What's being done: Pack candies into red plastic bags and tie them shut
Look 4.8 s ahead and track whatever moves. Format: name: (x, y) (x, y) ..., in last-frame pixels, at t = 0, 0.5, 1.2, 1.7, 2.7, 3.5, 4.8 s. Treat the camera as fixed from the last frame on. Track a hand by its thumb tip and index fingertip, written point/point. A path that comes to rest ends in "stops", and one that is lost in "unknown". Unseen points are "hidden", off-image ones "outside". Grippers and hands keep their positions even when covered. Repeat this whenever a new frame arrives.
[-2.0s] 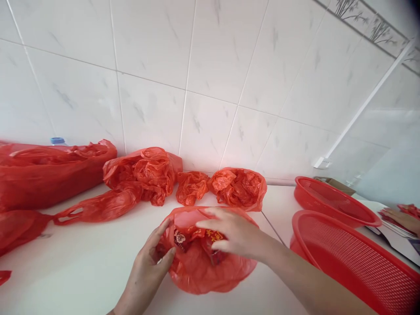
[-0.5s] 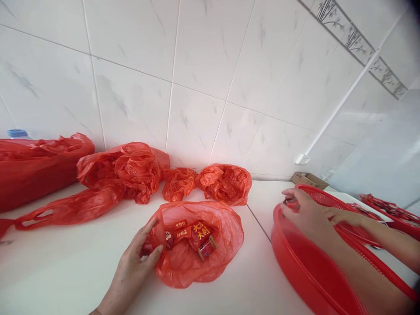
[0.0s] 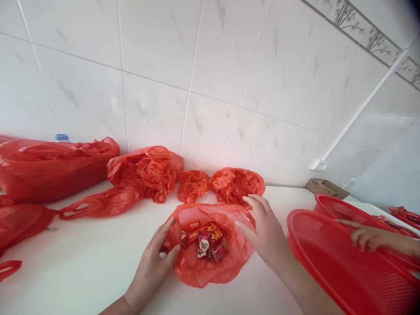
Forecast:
red plastic bag: (210, 245) (213, 238) (226, 236) (217, 244) (223, 248) (225, 242) (214, 240)
left hand: (179, 242)/(176, 217) (169, 219)/(165, 196) (196, 192)/(185, 213) (208, 197)/(212, 210) (207, 216)/(208, 220) (208, 224)/(208, 226) (216, 256)/(208, 219)
right hand: (239, 220)/(243, 199) (253, 214)/(252, 216) (255, 190)/(246, 187) (206, 219)/(205, 204) (225, 225)/(218, 223) (232, 211)/(221, 203) (203, 235)/(202, 235)

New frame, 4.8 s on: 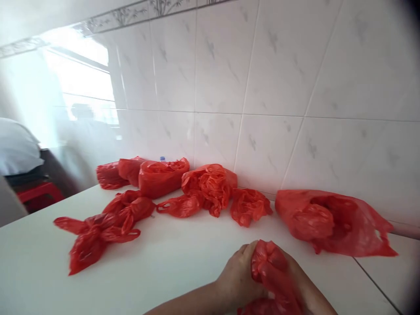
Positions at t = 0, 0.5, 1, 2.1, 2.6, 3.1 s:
red plastic bag: (272, 278) (201, 250) (143, 226) (118, 235) stops
red plastic bag: (182, 207) (182, 207) (182, 207) (236, 240) (239, 254) (258, 256)

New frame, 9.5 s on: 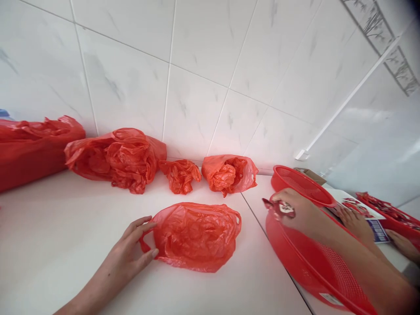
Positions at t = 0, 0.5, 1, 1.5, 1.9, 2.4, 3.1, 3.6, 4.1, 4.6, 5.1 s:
red plastic bag: (196, 236) (194, 239) (195, 239) (195, 240) (193, 240) (188, 243) (203, 221) (191, 210) (183, 234) (192, 241) (189, 229)
handful of red wrapped candies: (281, 208) (190, 239) (190, 239) (190, 239) (190, 239) (190, 239) (204, 224) (195, 227) (182, 231) hidden hidden
small red wrapped candy: hidden hidden hidden hidden (220, 216) (193, 242) hidden hidden hidden hidden hidden
left hand: (155, 245)/(159, 224) (155, 247)/(159, 226) (153, 248)/(158, 224) (154, 247)/(158, 224) (154, 247)/(157, 224) (149, 242)/(145, 217) (157, 168)/(147, 149) (139, 159)/(144, 152) (165, 184)/(167, 172) (195, 217)/(201, 206) (179, 190)/(178, 198)
right hand: (279, 211)/(273, 209) (235, 211)/(229, 196) unknown

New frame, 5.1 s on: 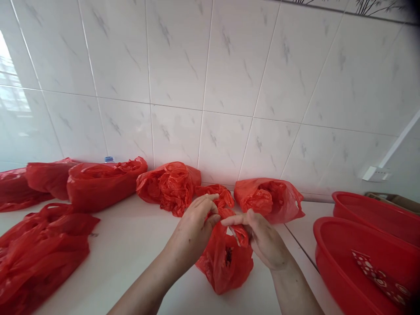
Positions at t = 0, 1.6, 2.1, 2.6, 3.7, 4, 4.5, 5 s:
red plastic bag: (225, 255) (222, 265) (217, 265) (216, 270) (94, 230) stops
red plastic bag: (217, 195) (217, 195) (217, 195) (217, 195) (214, 205) (209, 225) (220, 225) (216, 235)
right hand: (243, 214)/(223, 221) (215, 249)/(219, 261) (219, 261)/(215, 256) (216, 266)/(213, 251) (217, 231)/(217, 215) (221, 238)/(219, 228) (231, 234)/(225, 240) (218, 250)/(221, 249)

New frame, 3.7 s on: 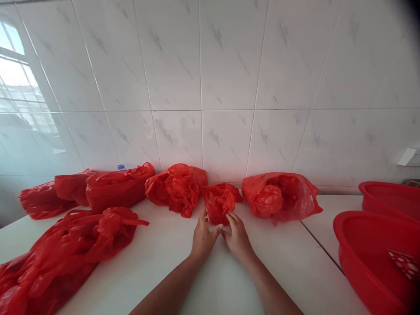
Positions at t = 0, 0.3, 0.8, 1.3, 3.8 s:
red plastic bag: (219, 204) (215, 225) (226, 225) (222, 235) (230, 258)
left hand: (218, 226)/(207, 209) (208, 219)/(199, 208) (224, 242)/(223, 237) (231, 245)/(228, 247) (217, 268)/(229, 246)
right hand: (225, 230)/(224, 214) (229, 238)/(226, 227) (238, 234)/(233, 240) (225, 250)/(228, 249) (239, 284)/(232, 253)

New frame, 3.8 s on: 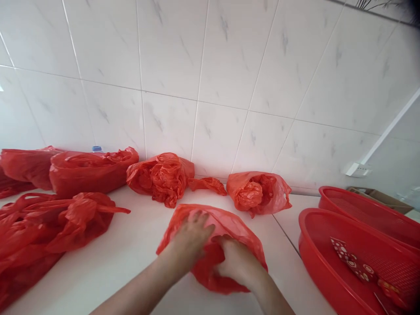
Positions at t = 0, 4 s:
red plastic bag: (213, 245) (203, 257)
left hand: (201, 254)/(213, 234) (171, 237)/(166, 225)

